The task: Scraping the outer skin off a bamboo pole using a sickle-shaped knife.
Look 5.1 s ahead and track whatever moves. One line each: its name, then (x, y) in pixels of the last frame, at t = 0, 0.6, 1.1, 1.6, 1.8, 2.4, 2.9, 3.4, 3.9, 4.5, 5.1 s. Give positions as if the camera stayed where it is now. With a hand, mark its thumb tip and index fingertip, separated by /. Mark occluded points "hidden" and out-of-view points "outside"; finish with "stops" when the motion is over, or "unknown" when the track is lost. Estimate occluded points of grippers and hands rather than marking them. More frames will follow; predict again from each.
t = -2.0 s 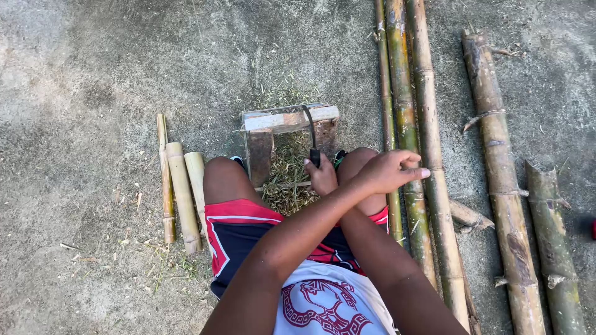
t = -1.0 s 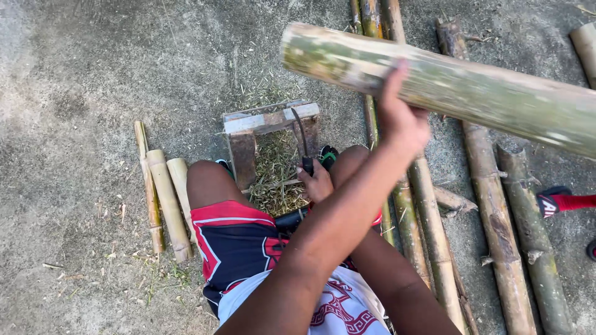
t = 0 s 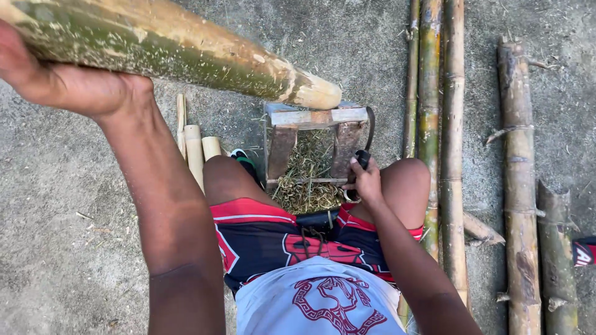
thick partly scraped bamboo pole: (168, 47) (183, 58) (213, 157) (280, 162) (300, 132) (297, 131) (304, 144) (298, 119) (297, 111) (309, 140) (313, 142)
sickle-shaped knife with black handle: (368, 145) (381, 144) (369, 140) (336, 132) (332, 133) (328, 141) (327, 149) (318, 128) (318, 119) (340, 130) (345, 170)
black plastic chair: (317, 219) (317, 219) (317, 219) (317, 219) (317, 219) (317, 219) (317, 219) (293, 251) (296, 217) (294, 243) (294, 243)
left hand: (8, 48)/(26, 6) (4, 92)/(4, 32) (196, 175)/(187, 164) (252, 189)/(272, 172) (290, 194)/(285, 175) (322, 196)/(283, 165) (301, 226)/(306, 226) (312, 274)/(309, 270) (298, 207)/(302, 212) (329, 199)/(308, 186) (333, 223)/(298, 205)
right hand: (353, 159)/(355, 159) (362, 154)/(364, 155) (352, 153)/(356, 153) (320, 144)/(321, 141) (305, 147)/(313, 140) (306, 164)/(315, 157) (301, 171)/(333, 159) (294, 147)/(316, 138) (295, 134)/(317, 125) (323, 145)/(332, 143) (331, 181)/(338, 180)

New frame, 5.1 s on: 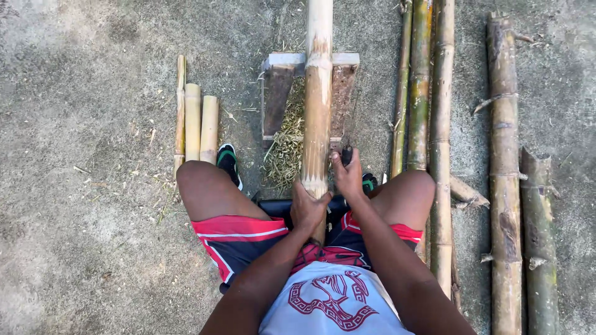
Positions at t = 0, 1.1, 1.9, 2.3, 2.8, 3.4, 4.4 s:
sickle-shaped knife with black handle: (348, 144) (345, 62) (346, 9) (342, 36) (338, 75) (341, 19) (341, 35)
left hand: (332, 195)/(299, 175) (316, 56)/(312, 51) unknown
right hand: (333, 154)/(340, 153) (354, 71)/(356, 84) (346, 12)/(358, 27) (348, 42)/(354, 55) (345, 76)/(351, 88) (345, 26)/(353, 41) (346, 41)/(352, 52)

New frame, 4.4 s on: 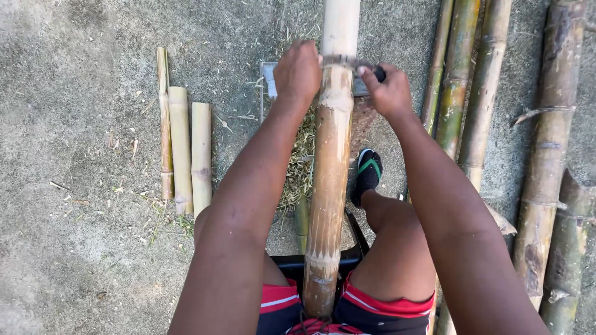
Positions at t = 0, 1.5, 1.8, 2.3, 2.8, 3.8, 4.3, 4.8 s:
sickle-shaped knife with black handle: (354, 63) (347, 27) (349, 36) (349, 104) (351, 26) (345, 117) (352, 41) (348, 66)
left hand: (315, 58)/(311, 56) (309, 27)/(304, 32) (311, 32)/(306, 34) (311, 97)/(306, 98) (316, 23)/(309, 27) (307, 119)/(302, 121) (311, 44)/(307, 48) outside
right hand: (360, 72)/(367, 85) (355, 37)/(369, 49) (356, 44)/(371, 63) (357, 109)/(370, 125) (360, 33)/(374, 51) (355, 123)/(369, 136) (359, 51)/(371, 65) outside

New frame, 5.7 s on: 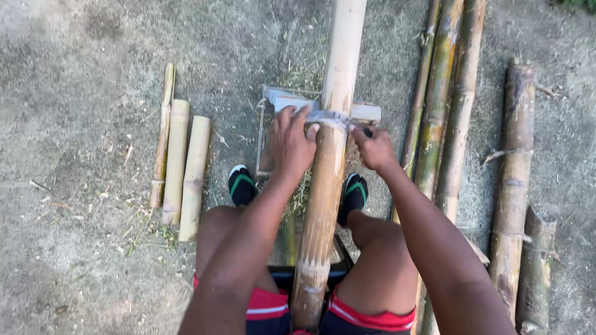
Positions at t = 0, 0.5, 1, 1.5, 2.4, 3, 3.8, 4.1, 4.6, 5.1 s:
sickle-shaped knife with black handle: (344, 121) (351, 106) (358, 77) (390, 21) (355, 80) (349, 123) (353, 74) (347, 100) (338, 152) (353, 71)
left hand: (314, 137)/(310, 118) (342, 189)/(307, 172) (329, 80)/(318, 58) unknown
right hand: (352, 126)/(358, 139) (366, 121)/(368, 135) (369, 86)/(373, 103) (375, 14)/(380, 30) (361, 87)/(370, 105) (356, 128)/(360, 133) (358, 82)/(367, 96) (353, 108)/(361, 120) (346, 156)/(354, 167) (357, 78)/(364, 96)

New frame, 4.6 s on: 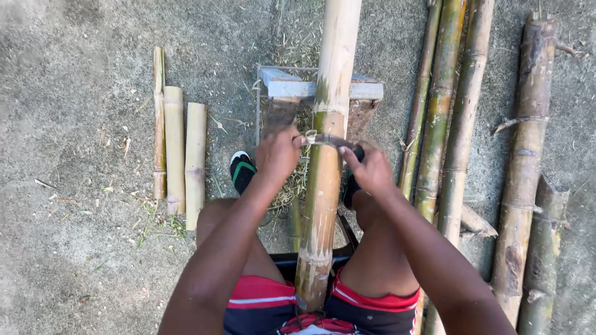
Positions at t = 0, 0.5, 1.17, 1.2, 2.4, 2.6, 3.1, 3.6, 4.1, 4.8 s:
sickle-shaped knife with black handle: (336, 142) (347, 57) (344, 118) (344, 117) (345, 117) (341, 112) (349, 62) (341, 108) (342, 141) (343, 111)
left hand: (300, 136)/(297, 137) (316, 50)/(310, 50) (311, 112)/(306, 105) (311, 111)/(306, 105) (309, 106)/(312, 99) (304, 105)/(300, 105) (313, 60)/(307, 63) (311, 99)/(305, 99) (309, 123)/(307, 128) (310, 95)/(308, 96)
right hand: (344, 146)/(353, 157) (352, 65)/(361, 83) (349, 125)/(358, 140) (350, 124)/(359, 139) (352, 119)/(355, 129) (348, 116)/(355, 123) (352, 69)/(367, 82) (348, 114)/(360, 132) (349, 148)/(356, 163) (351, 119)/(356, 133)

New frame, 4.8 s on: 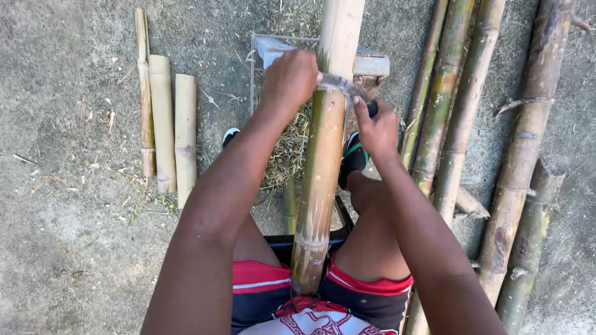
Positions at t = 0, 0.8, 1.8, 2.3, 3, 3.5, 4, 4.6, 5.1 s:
sickle-shaped knife with black handle: (350, 87) (350, 116) (351, 85) (352, 90) (346, 139) (347, 80) (353, 90) (350, 80) (350, 131)
left hand: (315, 67)/(312, 69) (315, 90)/(314, 94) (318, 61)/(318, 63) (317, 66)/(318, 70) (308, 127)/(307, 131) (313, 64)/(314, 58) (322, 61)/(323, 41) (323, 68)/(315, 68) (320, 106)/(317, 102)
right hand: (358, 97)/(362, 113) (361, 121)/(366, 127) (359, 99)/(360, 115) (359, 102)/(360, 106) (355, 144)/(361, 152) (352, 91)/(353, 107) (357, 101)/(353, 114) (356, 88)/(359, 102) (356, 136)/(354, 148)

